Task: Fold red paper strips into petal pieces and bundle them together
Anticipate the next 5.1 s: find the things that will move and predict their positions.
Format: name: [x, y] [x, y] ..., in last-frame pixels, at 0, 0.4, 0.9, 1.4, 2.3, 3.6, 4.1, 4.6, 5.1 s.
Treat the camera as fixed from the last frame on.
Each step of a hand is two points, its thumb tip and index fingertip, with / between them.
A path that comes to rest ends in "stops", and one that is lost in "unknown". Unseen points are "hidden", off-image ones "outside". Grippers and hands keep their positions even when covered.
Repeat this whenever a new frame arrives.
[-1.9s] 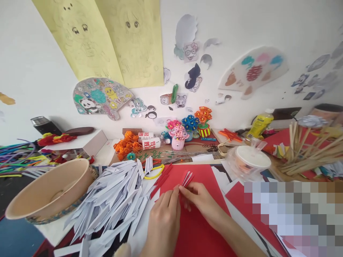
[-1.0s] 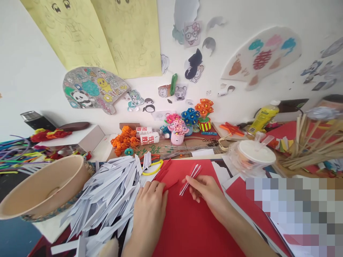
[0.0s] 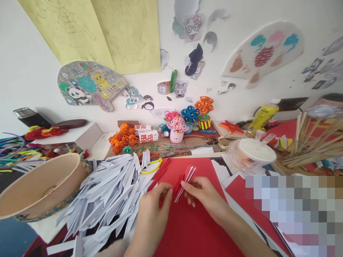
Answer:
left hand: [169, 190]/[175, 194] [170, 190]/[175, 195] [171, 193]/[174, 191] [170, 191]/[173, 190] [164, 191]/[167, 187] [177, 194]/[178, 189] [175, 194]/[176, 182] [174, 194]/[178, 186] [171, 193]/[175, 184]

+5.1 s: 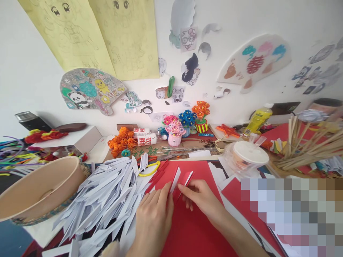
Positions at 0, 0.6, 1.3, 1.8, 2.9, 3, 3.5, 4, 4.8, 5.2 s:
folded white paper strip: [176, 180] [177, 181] [182, 179] [180, 181] [182, 184] [181, 184] [178, 200] stops
left hand: [168, 195]/[172, 186] [169, 195]/[173, 188] [172, 198]/[179, 197] [171, 197]/[176, 191] [177, 198]/[177, 204] [177, 200]/[179, 205] [175, 199]/[176, 194] [176, 200]/[178, 195] [181, 199]/[180, 198] [185, 204]/[182, 197]
right hand: [176, 183]/[182, 197] [178, 184]/[181, 194] [177, 184]/[180, 194] [178, 183]/[182, 194] [178, 187]/[180, 196] [178, 187]/[179, 196] [182, 181]/[180, 190] [187, 177]/[181, 185] [187, 179]/[180, 187] [188, 178]/[182, 188]

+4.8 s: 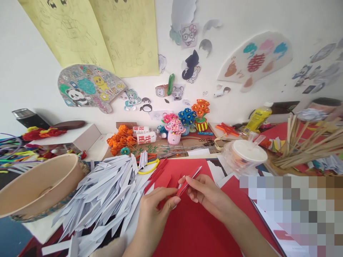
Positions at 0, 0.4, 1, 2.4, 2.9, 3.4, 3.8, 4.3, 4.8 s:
bundle of folded red and white paper strips: [190, 181] [190, 182] [189, 183] [189, 180] [189, 181] [182, 182] [181, 182] [182, 183] [186, 182]
folded white paper strip: [176, 198] [176, 198] [180, 187] [181, 184] [181, 182] [178, 195] stops
left hand: [180, 196]/[179, 196] [184, 201]/[180, 194] [171, 201]/[180, 200] [175, 197]/[180, 194] [173, 199]/[180, 192] [171, 190]/[176, 189] [169, 189]/[172, 190] [168, 190]/[172, 193] [175, 196]/[178, 196]
right hand: [186, 177]/[179, 184] [186, 176]/[181, 186] [186, 176]/[179, 186] [182, 180]/[177, 190] [180, 182]/[173, 188] [188, 177]/[188, 180] [186, 178]/[187, 180] [188, 175]/[188, 182] [183, 182]/[180, 189]

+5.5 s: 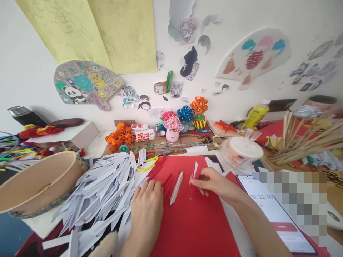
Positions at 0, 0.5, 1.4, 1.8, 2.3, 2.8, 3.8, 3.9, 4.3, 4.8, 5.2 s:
folded white paper strip: [176, 188] [180, 180] [179, 183] [179, 181] stops
folded white paper strip: hidden hidden hidden hidden hidden hidden [188, 177] [186, 177] [191, 173] [194, 178] [196, 181]
left hand: [156, 188]/[160, 191] [175, 191]/[178, 194] [177, 192]/[175, 184] [178, 193]/[178, 199] [176, 190]/[176, 197] [173, 190]/[175, 181] [183, 195]/[186, 196] [181, 195]/[185, 197] [168, 186]/[171, 190] [171, 188]/[171, 199] [166, 187]/[169, 193]
right hand: [189, 182]/[197, 185] [190, 182]/[198, 186] [194, 178]/[198, 182] [195, 179]/[197, 182] [194, 179]/[197, 182] [193, 181]/[197, 183] [187, 185]/[185, 184] [185, 186]/[185, 184] [189, 175]/[190, 180] [190, 177]/[197, 184] [188, 178]/[197, 185]

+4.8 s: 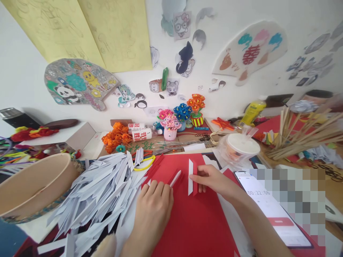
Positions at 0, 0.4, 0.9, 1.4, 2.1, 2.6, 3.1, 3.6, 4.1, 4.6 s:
bundle of folded red and white paper strips: [195, 178] [197, 179] [195, 184] [191, 178] [194, 170] [194, 178] [200, 175] [198, 180] [208, 172] [199, 173]
folded white paper strip: [191, 177] [193, 179] [191, 185] [185, 179] [173, 186] [173, 186] [175, 180] [176, 179] [175, 180] [173, 187]
folded red paper strip: hidden hidden hidden hidden [178, 186] [177, 188] [182, 183] [185, 188] [190, 200] [190, 200]
left hand: [168, 188]/[168, 199] [163, 187]/[166, 192] [165, 187]/[168, 193] [175, 192]/[178, 198] [158, 186]/[160, 191] [157, 187]/[161, 190] [170, 192]/[171, 195] [172, 196]/[173, 197] [172, 196]/[175, 199] [164, 186]/[164, 190]
right hand: [187, 176]/[194, 182] [185, 177]/[195, 183] [183, 184]/[191, 188] [182, 184]/[179, 188] [189, 176]/[184, 178] [186, 183]/[181, 186] [190, 179]/[186, 181] [195, 187]/[187, 189] [197, 181]/[190, 175] [194, 179]/[195, 183]

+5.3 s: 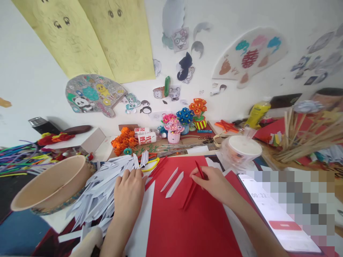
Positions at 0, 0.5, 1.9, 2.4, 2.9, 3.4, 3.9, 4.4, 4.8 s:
bundle of folded red and white paper strips: [200, 171] [199, 170] [194, 173] [194, 178] [201, 172] [204, 170] [205, 170] [221, 163] [219, 163]
folded white paper strip: hidden hidden [183, 177] [179, 180] [185, 175] [190, 175] [192, 176] [204, 165] [203, 165]
folded white paper strip: hidden hidden hidden hidden hidden hidden [173, 164] [184, 177] [186, 181]
left hand: [141, 177]/[140, 180] [132, 176]/[135, 181] [183, 183]/[180, 195] [182, 188]/[176, 201] [156, 166]/[155, 173] [144, 154]/[144, 159] [172, 170]/[162, 176] [176, 189]/[179, 196] [173, 202]/[185, 193]
right hand: [194, 176]/[192, 179] [191, 173]/[190, 178] [182, 180]/[189, 188] [178, 182]/[191, 198] [186, 166]/[198, 190] [190, 168]/[195, 182] [194, 170]/[197, 180] [209, 158]/[211, 167] [207, 157]/[210, 168]

